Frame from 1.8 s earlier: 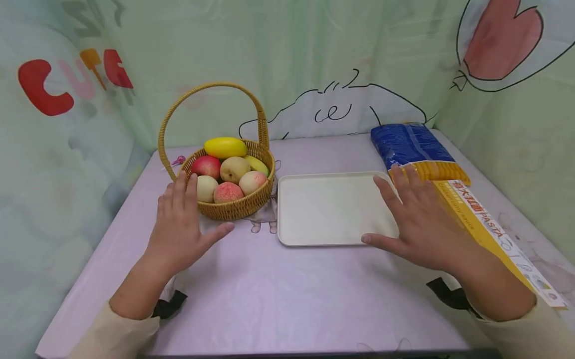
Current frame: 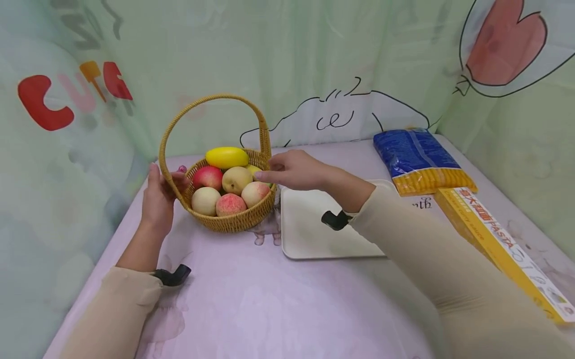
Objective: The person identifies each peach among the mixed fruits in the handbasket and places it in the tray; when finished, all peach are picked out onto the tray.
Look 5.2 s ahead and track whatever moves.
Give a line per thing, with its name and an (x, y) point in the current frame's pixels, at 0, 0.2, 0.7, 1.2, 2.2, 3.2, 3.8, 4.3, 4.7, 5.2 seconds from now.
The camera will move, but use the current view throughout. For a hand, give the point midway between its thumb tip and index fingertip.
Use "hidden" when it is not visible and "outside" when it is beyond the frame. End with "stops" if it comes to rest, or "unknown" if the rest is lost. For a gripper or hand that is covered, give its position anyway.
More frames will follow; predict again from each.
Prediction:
pale peach with pink blush: (256, 194) (256, 194) (250, 194) (247, 194) (247, 191) (257, 170) (281, 162) (300, 172) (298, 183) (298, 194)
right hand: (277, 178) (270, 181) (262, 193) (261, 201) (263, 195) (266, 172) (287, 162) (304, 172) (303, 184) (302, 192)

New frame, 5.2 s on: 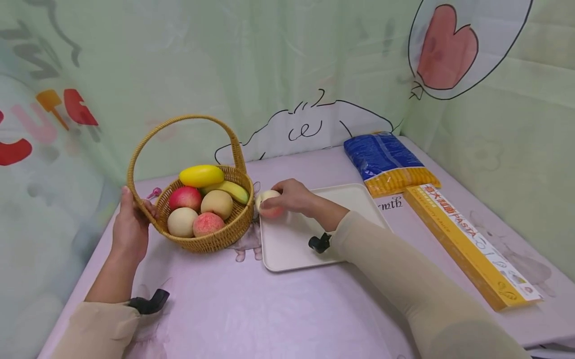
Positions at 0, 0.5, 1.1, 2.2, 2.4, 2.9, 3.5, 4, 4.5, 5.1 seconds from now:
pale peach with pink blush: (270, 204) (271, 225) stops
right hand: (279, 201) (278, 185) (267, 178) (235, 193) (231, 195) (227, 198) (221, 198) (218, 204) (217, 206) (224, 192)

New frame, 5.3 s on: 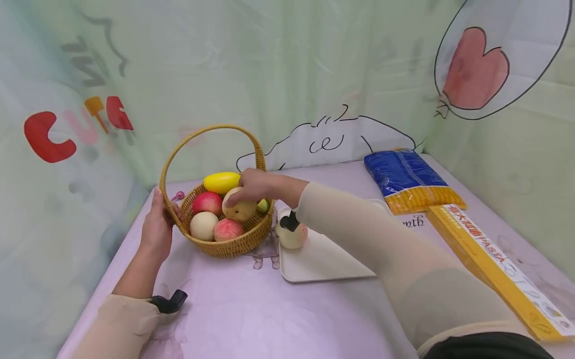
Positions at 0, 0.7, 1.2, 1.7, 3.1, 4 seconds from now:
yellowish peach: (239, 204) (252, 192) (283, 191) (307, 198) (318, 217) (315, 221)
right hand: (250, 203) (260, 187) (292, 185) (317, 191) (326, 210) (325, 194)

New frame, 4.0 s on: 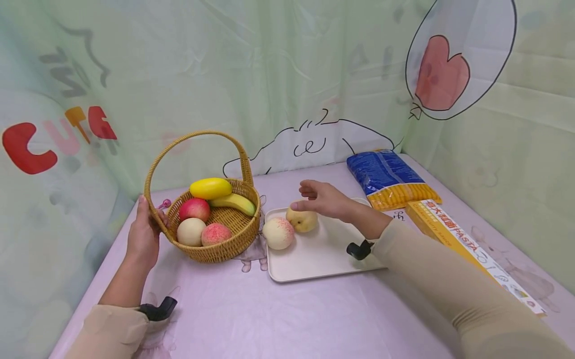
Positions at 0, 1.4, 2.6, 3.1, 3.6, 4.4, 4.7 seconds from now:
right hand: (309, 194) (275, 195) (237, 206) (234, 220) (225, 228) (222, 237) (224, 237)

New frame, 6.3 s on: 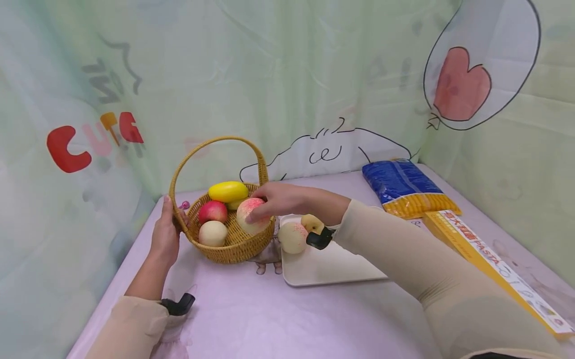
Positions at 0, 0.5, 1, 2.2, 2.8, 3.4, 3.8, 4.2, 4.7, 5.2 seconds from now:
peach with red-pink top: (253, 215) (279, 214) (304, 230) (310, 261) (301, 265) stops
right hand: (263, 217) (287, 216) (312, 228) (319, 256) (321, 245) (310, 233) (298, 224) (283, 223) (267, 217) (252, 215)

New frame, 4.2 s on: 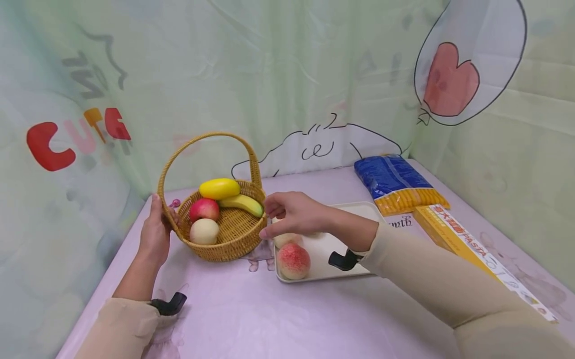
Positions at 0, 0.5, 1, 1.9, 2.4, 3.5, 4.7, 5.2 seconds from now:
cream-colored peach: (204, 232) (204, 232) (204, 232) (204, 232) (204, 232) (202, 233) (207, 218) (222, 212)
right hand: (275, 220) (259, 214) (244, 212) (223, 208) (216, 212) (213, 232) (217, 218) (231, 211)

